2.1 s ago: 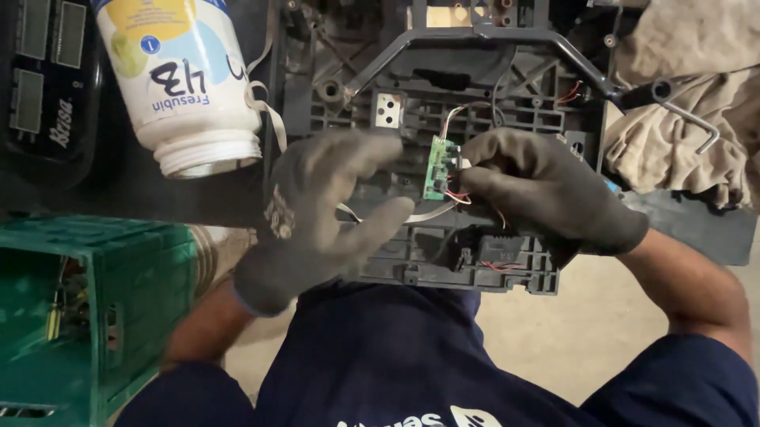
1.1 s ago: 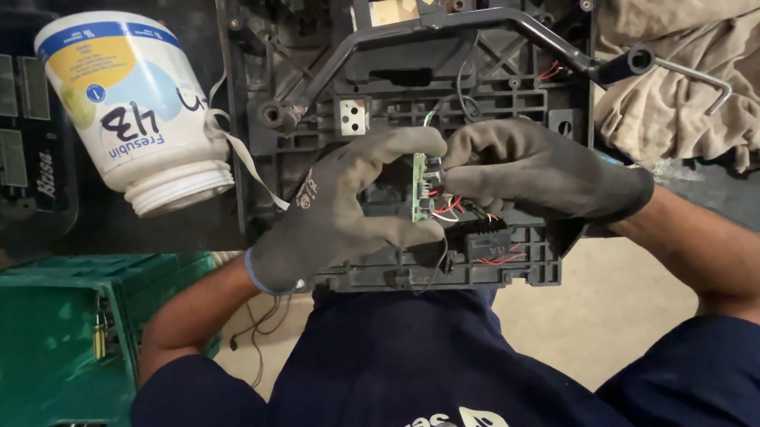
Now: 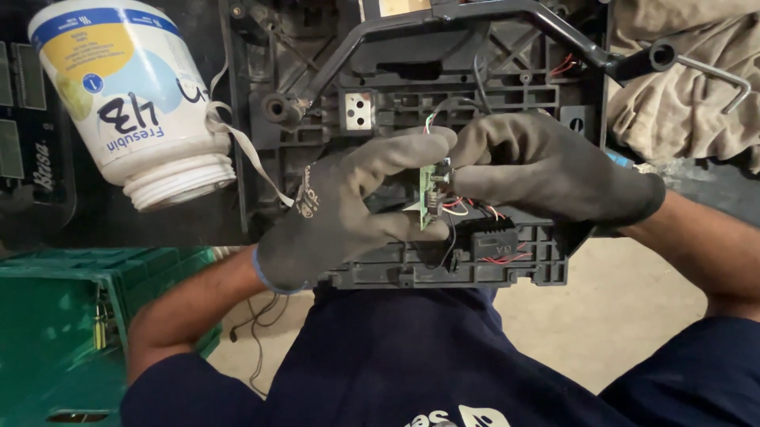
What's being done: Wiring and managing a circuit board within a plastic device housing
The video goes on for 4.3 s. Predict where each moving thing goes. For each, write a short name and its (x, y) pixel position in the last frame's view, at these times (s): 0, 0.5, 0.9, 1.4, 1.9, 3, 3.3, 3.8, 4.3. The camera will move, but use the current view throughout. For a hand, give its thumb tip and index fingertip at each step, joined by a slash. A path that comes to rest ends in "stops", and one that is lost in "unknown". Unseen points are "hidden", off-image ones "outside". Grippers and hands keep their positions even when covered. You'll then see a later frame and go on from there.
small green circuit board with wires: (430, 195) (428, 197) (428, 197) (435, 207) (434, 213) (426, 198) (427, 196) (409, 166) (423, 181)
left hand: (442, 239)/(439, 152) (442, 234)/(428, 162) (451, 221)/(434, 157) (442, 233)/(424, 173) (428, 254)/(434, 168) (449, 236)/(419, 152) (448, 233)/(427, 154) (433, 213)/(422, 120) (427, 234)/(439, 129)
right hand: (459, 182)/(472, 191) (453, 181)/(467, 194) (450, 188)/(461, 154) (448, 184)/(458, 159) (448, 212)/(460, 172) (445, 193)/(491, 143) (445, 194)/(454, 159) (489, 175)/(468, 149) (452, 194)/(489, 184)

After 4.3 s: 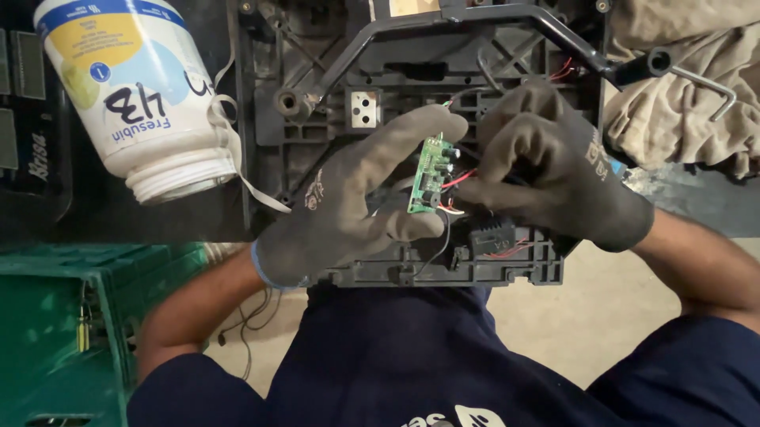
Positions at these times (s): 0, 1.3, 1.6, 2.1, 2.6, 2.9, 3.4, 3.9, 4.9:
small green circuit board with wires: (432, 176) (424, 171) (421, 185) (418, 201) (420, 191) (419, 186) (414, 184) (422, 193) (428, 157)
white flat ribbon cable: (249, 186) (249, 194) (269, 162) (291, 154) stops
left hand: (437, 227)/(448, 125) (232, 136)/(243, 139) (225, 75)/(210, 80) (322, 208)/(296, 189) (410, 229)/(412, 164) (408, 223)/(415, 161) (403, 219)/(408, 159) (411, 223)/(422, 165) (416, 210)/(389, 159)
right hand: (456, 192)/(493, 181) (486, 187)/(467, 167) (474, 194)/(461, 188) (473, 211)/(455, 209) (465, 218)/(453, 207) (467, 217)/(457, 196) (480, 206)/(466, 179) (458, 179)/(459, 188) (457, 138)/(462, 165)

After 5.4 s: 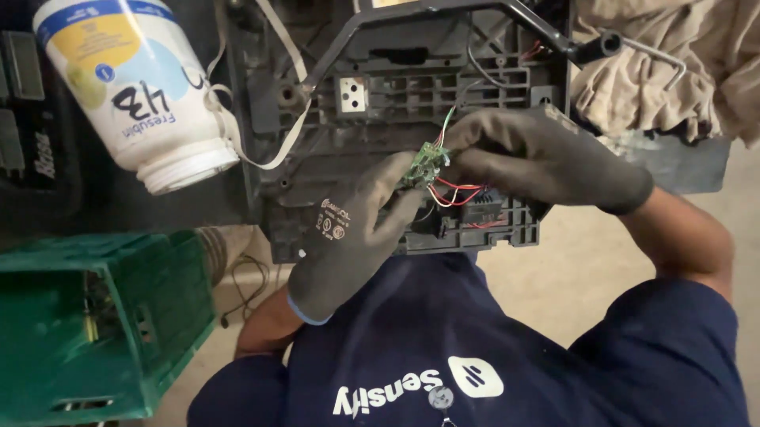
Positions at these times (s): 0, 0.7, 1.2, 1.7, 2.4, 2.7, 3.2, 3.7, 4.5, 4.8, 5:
small green circuit board with wires: (425, 166) (423, 145) (434, 126) stops
small black ribbed module: (481, 211) (482, 207) (495, 227) (375, 267) (466, 243) (469, 221) (465, 218) (467, 217) (470, 220) (518, 177) (528, 144)
left hand: (420, 190)/(426, 156) (403, 176)/(411, 169) (412, 204)/(384, 144) (410, 269)/(397, 260) (442, 262)/(451, 222) (451, 250)/(456, 206) (439, 225)/(448, 200) (454, 233)/(454, 237) (456, 240)/(463, 209) (438, 191)/(410, 193) (455, 173)/(432, 130)
right hand: (458, 163)/(442, 163) (477, 215)/(478, 191) (485, 233)/(508, 199) (424, 286)/(424, 266) (471, 266)/(474, 238) (481, 235)/(480, 216) (469, 241)/(504, 195) (484, 233)/(495, 205) (455, 240)/(472, 190) (495, 196)/(507, 144) (511, 159)/(520, 105)

